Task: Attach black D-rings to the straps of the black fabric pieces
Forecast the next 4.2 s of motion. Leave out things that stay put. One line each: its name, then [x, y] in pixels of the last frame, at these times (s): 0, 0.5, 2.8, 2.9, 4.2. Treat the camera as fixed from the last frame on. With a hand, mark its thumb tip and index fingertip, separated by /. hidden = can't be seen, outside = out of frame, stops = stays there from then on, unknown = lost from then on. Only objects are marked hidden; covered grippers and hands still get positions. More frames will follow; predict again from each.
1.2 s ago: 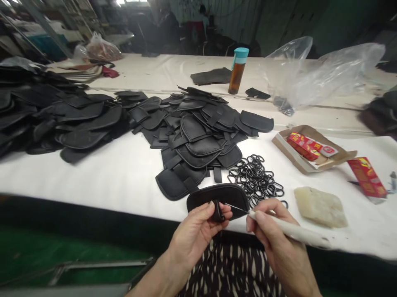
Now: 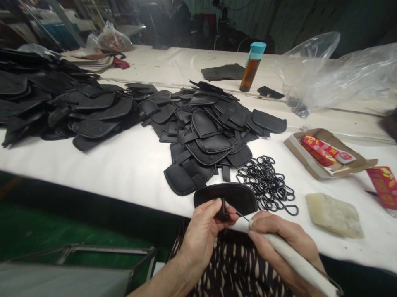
white-handled awl: [285, 252] [302, 256] [320, 255] [320, 255] [274, 223]
black fabric piece with strap: [187, 174] [187, 174] [182, 174] [183, 172] [234, 220]
left hand: [221, 198]/[231, 208] [223, 200]/[230, 210] [200, 182]/[210, 183] [201, 187]/[212, 190] [245, 195]/[246, 203]
right hand: [251, 233]/[255, 239] [272, 239]/[277, 241] unknown

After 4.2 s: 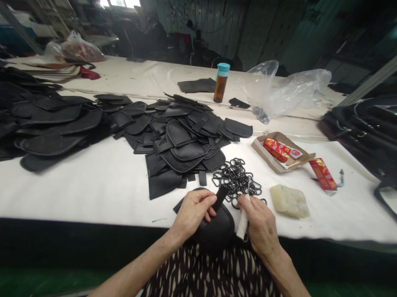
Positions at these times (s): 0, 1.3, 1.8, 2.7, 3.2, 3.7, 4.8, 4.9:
white-handled awl: [244, 219] [219, 218] [232, 209] [211, 266] [217, 235] [216, 235] [232, 218] [231, 219]
black fabric piece with strap: [210, 223] [200, 216] [208, 217] [200, 210] [201, 212] stops
black D-ring: hidden [211, 196] [213, 198] hidden hidden hidden [199, 239] [198, 241]
left hand: [217, 197]/[219, 204] [214, 199]/[217, 192] [214, 199]/[216, 195] [204, 208]/[208, 217] [196, 213]/[204, 218] [208, 216]/[212, 230] [206, 214]/[210, 225] [206, 215]/[209, 225]
right hand: [244, 206]/[237, 204] [220, 204]/[211, 203] [220, 197]/[226, 195] [209, 241]/[200, 254] [211, 221]/[215, 224] [214, 222]/[216, 227] [220, 201]/[227, 204] [220, 202]/[227, 205]

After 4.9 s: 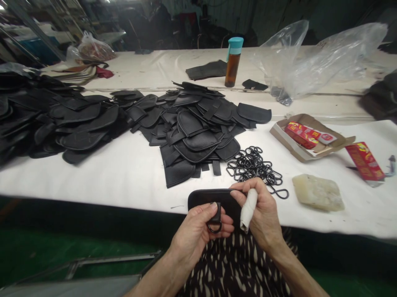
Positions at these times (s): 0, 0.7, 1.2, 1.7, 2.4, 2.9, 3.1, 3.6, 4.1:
white-handled awl: [249, 208] [254, 200] [315, 214] outside [387, 219] outside outside [280, 210] [266, 206]
black fabric piece with strap: [218, 201] [220, 193] [221, 190] [224, 188] [216, 183] [218, 184] [221, 185] stops
black D-ring: [215, 227] [218, 217] [217, 208] [222, 205] [221, 200] [222, 200] [224, 202] stops
left hand: [222, 203]/[225, 212] [223, 194]/[228, 202] [221, 188]/[226, 195] [223, 189]/[228, 192] [225, 189]/[227, 187] [222, 188]/[228, 188] [223, 189]/[229, 190] [223, 188]/[230, 193] [222, 188]/[232, 192]
right hand: [236, 191]/[244, 194] [239, 182]/[248, 186] [282, 193]/[289, 193] [341, 201]/[330, 202] [348, 192]/[349, 207] [351, 192]/[352, 208] [338, 200]/[338, 211] [252, 195]/[253, 202] [241, 193]/[244, 201]

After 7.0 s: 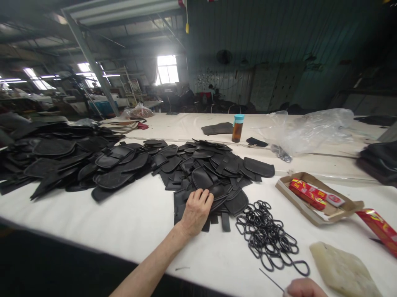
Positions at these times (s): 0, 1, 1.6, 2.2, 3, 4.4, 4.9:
white-handled awl: hidden outside outside [305, 275] [264, 245] [259, 255] [264, 260]
black fabric piece with strap: [203, 181] [210, 205] [221, 207] [247, 265] [247, 278] [248, 283] [244, 278]
left hand: [206, 202]/[213, 196] [200, 192]/[195, 200] [216, 188]/[212, 181] [241, 234]/[244, 234] [247, 240]/[253, 251] [245, 240]/[253, 250] [243, 242]/[249, 235]

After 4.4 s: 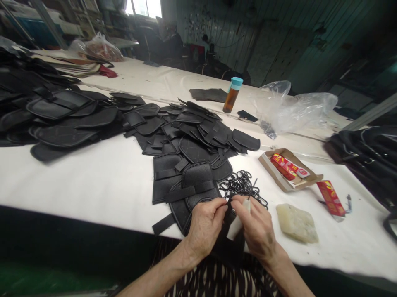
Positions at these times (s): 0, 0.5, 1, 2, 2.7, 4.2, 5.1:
white-handled awl: [240, 218] [243, 221] [249, 217] [235, 283] [231, 224] [255, 225] [255, 216]
black fabric piece with strap: [226, 241] [222, 237] [227, 235] [220, 215] [217, 200] [219, 203] [221, 206]
black D-ring: [228, 201] [225, 205] [224, 207] hidden hidden hidden [216, 230]
left hand: [226, 205]/[232, 212] [224, 206]/[229, 200] [224, 210]/[225, 207] [225, 213]/[228, 220] [223, 202]/[225, 210] [223, 204]/[230, 213] [223, 208]/[226, 219]
right hand: [239, 210]/[229, 204] [235, 211]/[231, 208] [232, 208]/[240, 207] [231, 251]/[218, 265] [225, 213]/[230, 212] [243, 210]/[251, 206] [237, 201]/[245, 204]

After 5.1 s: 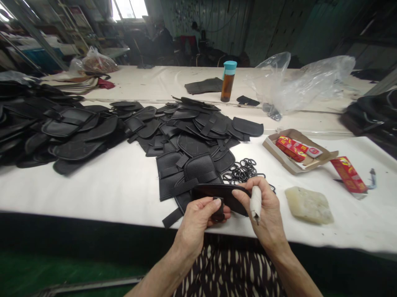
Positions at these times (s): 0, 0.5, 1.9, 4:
white-handled awl: [256, 203] [256, 200] outside [262, 209]
black fabric piece with strap: [221, 196] [222, 197] [214, 186] [214, 193]
black D-ring: [218, 219] [218, 221] [215, 205] [216, 208]
left hand: [223, 199]/[228, 208] [221, 199]/[225, 209] [216, 191]/[218, 193] [217, 195]/[222, 198]
right hand: [237, 190]/[246, 192] [237, 189]/[245, 190] [356, 216]/[351, 225] [242, 197]/[242, 204]

